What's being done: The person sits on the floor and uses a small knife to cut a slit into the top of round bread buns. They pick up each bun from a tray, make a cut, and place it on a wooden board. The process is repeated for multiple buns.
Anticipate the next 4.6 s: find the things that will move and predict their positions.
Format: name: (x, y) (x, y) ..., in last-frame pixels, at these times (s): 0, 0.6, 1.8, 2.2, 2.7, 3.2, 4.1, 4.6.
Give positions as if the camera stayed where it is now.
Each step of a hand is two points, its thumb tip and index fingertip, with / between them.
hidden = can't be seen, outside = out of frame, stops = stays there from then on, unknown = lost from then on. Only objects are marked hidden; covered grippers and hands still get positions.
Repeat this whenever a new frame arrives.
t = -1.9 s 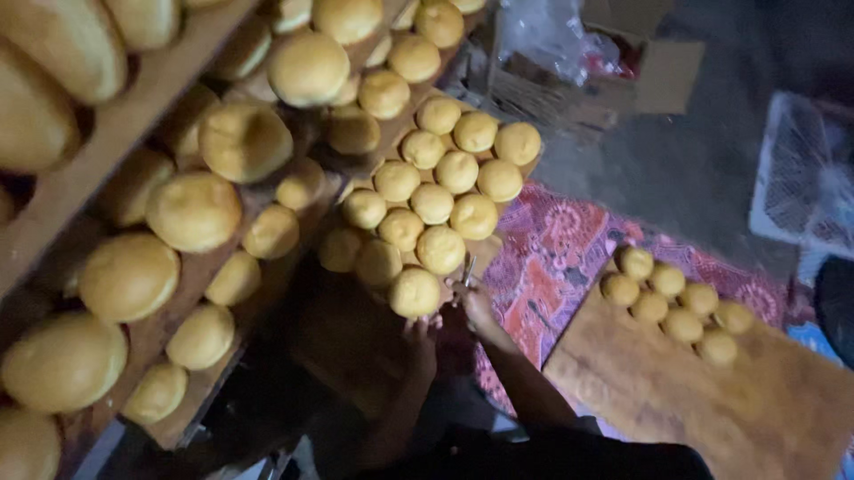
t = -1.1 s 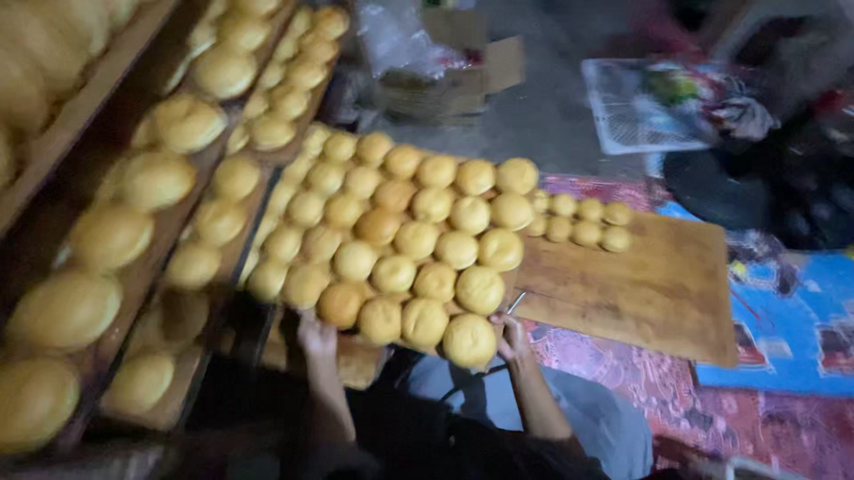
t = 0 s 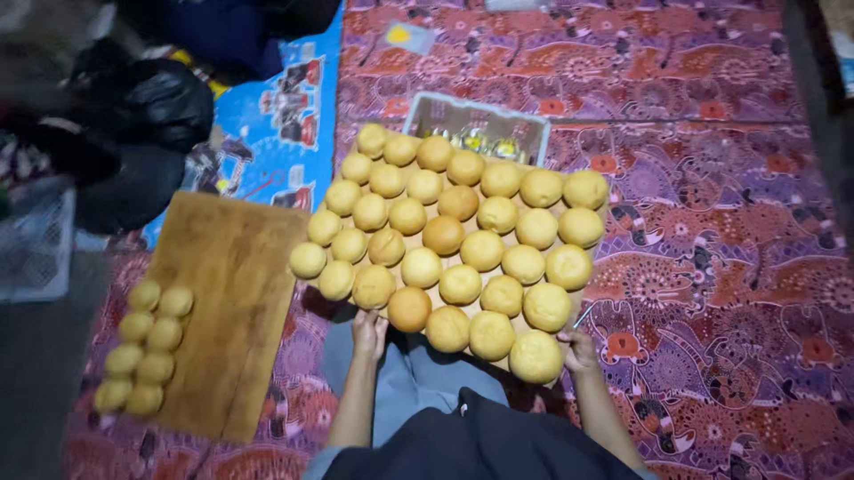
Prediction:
wooden tray of buns: (444, 240) (406, 210) (402, 208) (409, 208) (405, 224) (385, 181) (379, 207) (379, 207)
small metal knife: (582, 317) (526, 316) (516, 306) (498, 349) (395, 363) (393, 338) (456, 350) (407, 337)
round bread bun: (584, 189) (523, 174) (535, 182) (507, 242) (387, 348) (393, 301) (391, 336) (345, 326)
round bread bun: (580, 227) (527, 215) (523, 228) (507, 278) (396, 348) (387, 299) (364, 311) (364, 311)
round bread bun: (568, 267) (511, 248) (505, 255) (466, 295) (351, 329) (339, 277) (334, 292) (334, 292)
round bread bun: (547, 307) (493, 282) (481, 288) (433, 312) (326, 308) (311, 254) (307, 265) (307, 265)
round bread bun: (536, 356) (471, 318) (466, 316) (395, 333) (289, 291) (273, 237) (274, 246) (274, 246)
left hand: (375, 304)/(377, 291) (351, 287)/(354, 289) (287, 265)/(293, 266) (313, 201)/(326, 195) (370, 154)/(391, 159) (284, 246)/(291, 241) (417, 314)/(420, 293) (371, 295)/(387, 280)
right hand: (554, 328)/(540, 305) (513, 303)/(520, 304) (505, 299)/(505, 294) (489, 338)/(488, 340) (390, 334)/(388, 329) (379, 345)/(379, 346) (469, 356)/(465, 354) (425, 341)/(417, 348)

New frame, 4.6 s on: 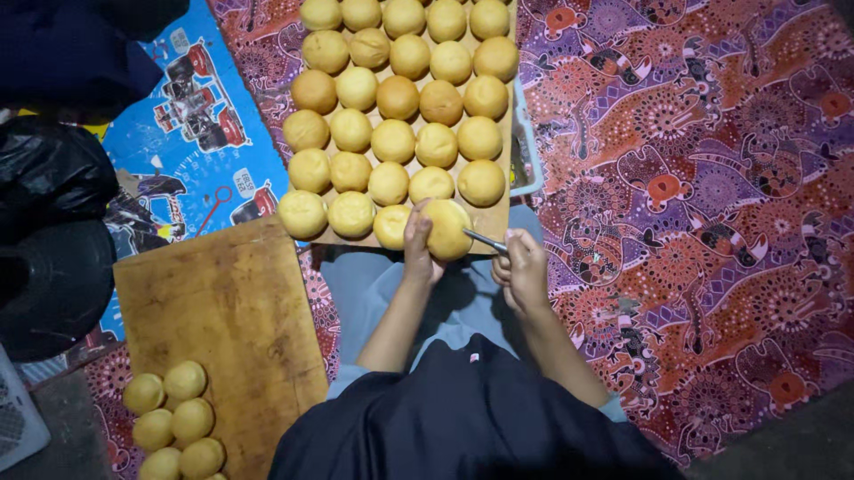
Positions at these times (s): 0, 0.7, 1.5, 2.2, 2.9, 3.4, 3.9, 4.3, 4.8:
small metal knife: (488, 241) (500, 247) (506, 249) (512, 250) (533, 305) (512, 310) (501, 314) (512, 313) (644, 280)
round bread bun: (443, 229) (473, 245) (479, 262) (485, 252) (478, 276) (473, 290) (473, 296) (472, 297) (453, 255)
left hand: (428, 220)/(432, 203) (471, 230)/(472, 220) (478, 240)/(484, 235) (494, 296)/(485, 229) (474, 332)/(481, 257) (469, 340)/(488, 270) (470, 349)/(490, 276) (469, 349)/(489, 273) (430, 290)/(467, 242)
right hand: (510, 235)/(506, 246) (505, 236)/(506, 252) (499, 238)/(504, 254) (521, 237)/(522, 247) (557, 306)/(566, 299) (526, 344)/(528, 319) (509, 351)/(505, 322) (528, 340)/(533, 319) (672, 282)/(668, 283)

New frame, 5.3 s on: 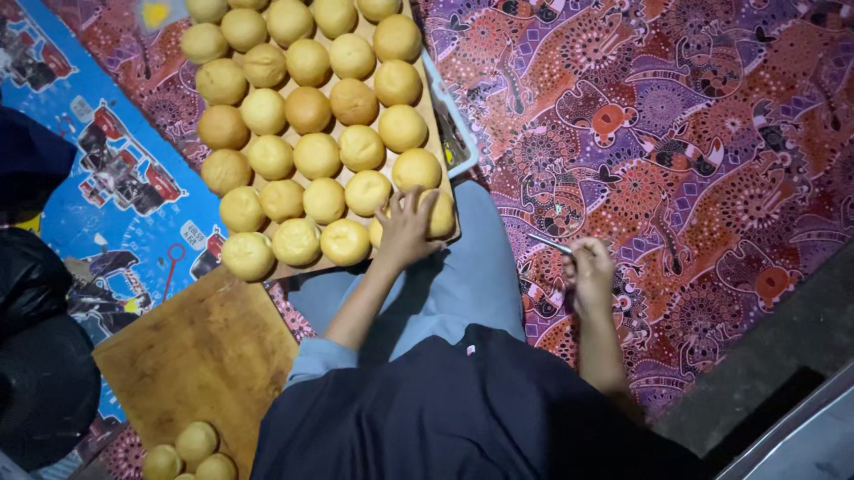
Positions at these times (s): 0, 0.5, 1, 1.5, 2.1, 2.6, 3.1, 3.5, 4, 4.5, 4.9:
small metal knife: (551, 244) (496, 229) (461, 218) (404, 245) (400, 240) hidden hidden hidden hidden hidden hidden
round bread bun: (383, 231) (388, 219) (373, 228) (335, 251) (344, 252) (364, 239) (379, 250) (389, 245) (393, 241) stops
left hand: (444, 246)/(434, 191) (438, 247)/(417, 207) (397, 238)/(365, 223) (345, 244)/(344, 228) (376, 233)/(373, 217) (379, 210)/(382, 200) (386, 210)/(392, 199) (392, 211)/(398, 201) (392, 208)/(398, 197) (402, 212)/(408, 203) (409, 219)/(409, 203)
right hand: (573, 247)/(570, 250) (514, 233)/(515, 236) (473, 225)/(481, 223) (423, 233)/(418, 245) (405, 219)/(414, 228) (402, 204)/(413, 215) (395, 201)/(404, 206) (401, 205)/(410, 213) (403, 202)/(416, 210) (412, 202)/(425, 208) (412, 203)/(423, 210)

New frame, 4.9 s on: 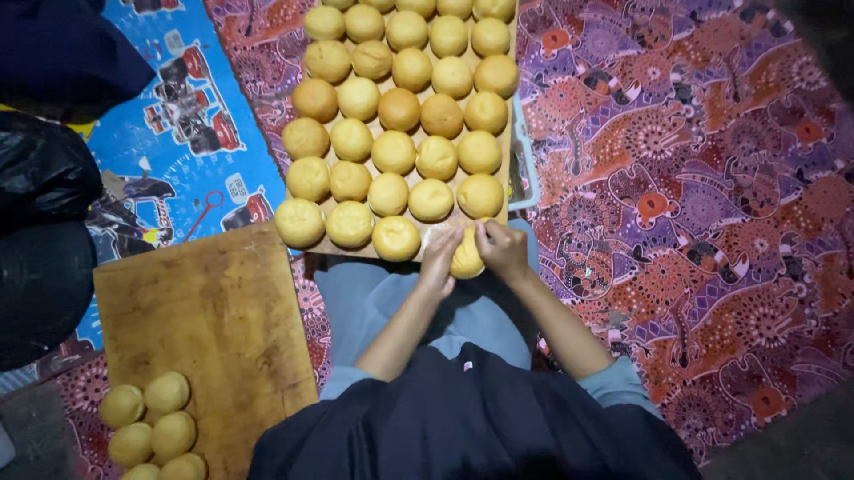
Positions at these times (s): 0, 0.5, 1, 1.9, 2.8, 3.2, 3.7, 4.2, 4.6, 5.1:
small metal knife: hidden (544, 224) (511, 241) (447, 264) (437, 267) (446, 253) hidden hidden hidden hidden
round bread bun: (467, 253) (464, 232) (472, 230) (457, 231) stops
round bread bun: (396, 239) (396, 239) (396, 239) (393, 258) (413, 270) (419, 260) (423, 285) (429, 259) (425, 250) (431, 240)
left hand: (465, 240)/(466, 226) (465, 257)/(463, 213) (473, 257)/(468, 211) (383, 261)/(380, 239) (412, 256)/(413, 243) (407, 249)/(411, 238) (417, 252)/(427, 242) (415, 242)/(420, 229) (414, 233)/(420, 222) (450, 270)/(430, 218)
right hand: (476, 225)/(483, 235) (536, 218)/(537, 219) (509, 241)/(511, 244) (464, 262)/(464, 266) (439, 256)/(445, 266) (448, 242)/(452, 256) (433, 253)/(440, 266) (444, 230)/(451, 242) (435, 220)/(444, 232) (443, 216)/(449, 224)

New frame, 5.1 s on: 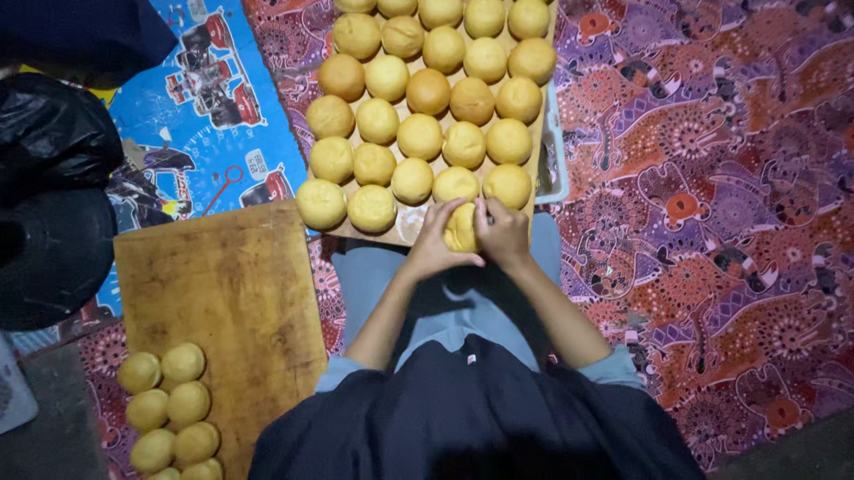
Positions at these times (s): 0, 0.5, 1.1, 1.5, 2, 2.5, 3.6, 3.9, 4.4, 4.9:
small metal knife: hidden (501, 248) (540, 175) (497, 184) (501, 182) (533, 183) (441, 246) (443, 238) (458, 238) hidden
round bread bun: (371, 208) (371, 208) (371, 208) (371, 208) (371, 208) (371, 208) (408, 240) (409, 238) (430, 236) (437, 247)
left hand: (478, 258)/(462, 203) (474, 272)/(469, 214) (469, 244)/(462, 196) (472, 244)/(467, 199) (475, 248)/(468, 198) (434, 230)/(408, 208) (405, 241)/(397, 215) (417, 231)/(409, 210) (426, 225)/(427, 209) (432, 230)/(435, 221)
right hand: (476, 202)/(481, 211) (512, 253)/(526, 243) (528, 217)/(532, 194) (486, 244)/(493, 203) (490, 247)/(496, 202) (532, 208)/(532, 203) (459, 232)/(461, 246) (453, 222)/(460, 231) (458, 220)/(465, 233) (454, 224)/(459, 235)

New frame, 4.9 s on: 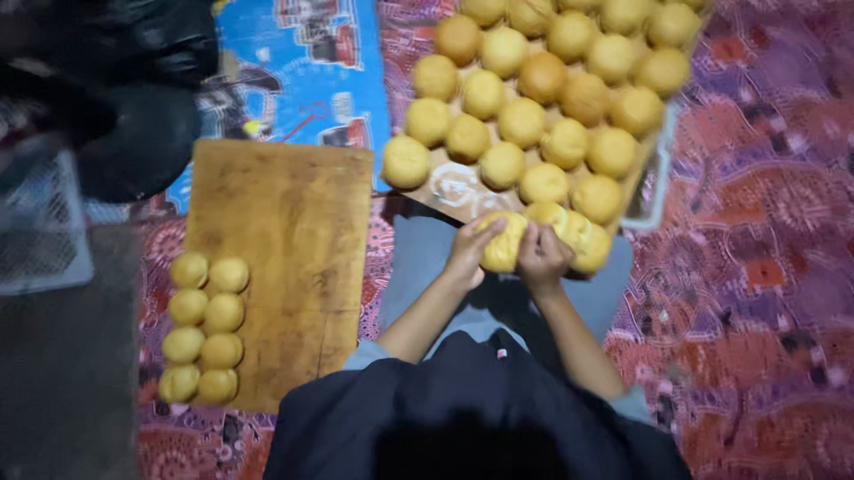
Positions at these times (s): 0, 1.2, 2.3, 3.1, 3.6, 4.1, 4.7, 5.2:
small metal knife: hidden hidden (641, 293) (501, 234) (520, 253) hidden hidden hidden
round bread bun: (502, 241) (496, 230) (516, 212) stops
round bread bun: (404, 161) (404, 161) (404, 161) (454, 225) (491, 247) (499, 256) (499, 250) (489, 259)
left hand: (503, 224)/(507, 214) (479, 202)/(492, 198) (456, 181)/(441, 165) (442, 215)/(445, 194) (495, 234)/(498, 219) (503, 231)/(505, 224) (495, 227)/(499, 219) (489, 229)/(495, 224)
right hand: (530, 224)/(530, 237) (506, 203)/(513, 218) (676, 278)/(665, 288) (531, 232)/(523, 240) (524, 238)/(527, 249) (525, 237)/(527, 250) (521, 227)/(525, 244) (508, 230)/(513, 243)

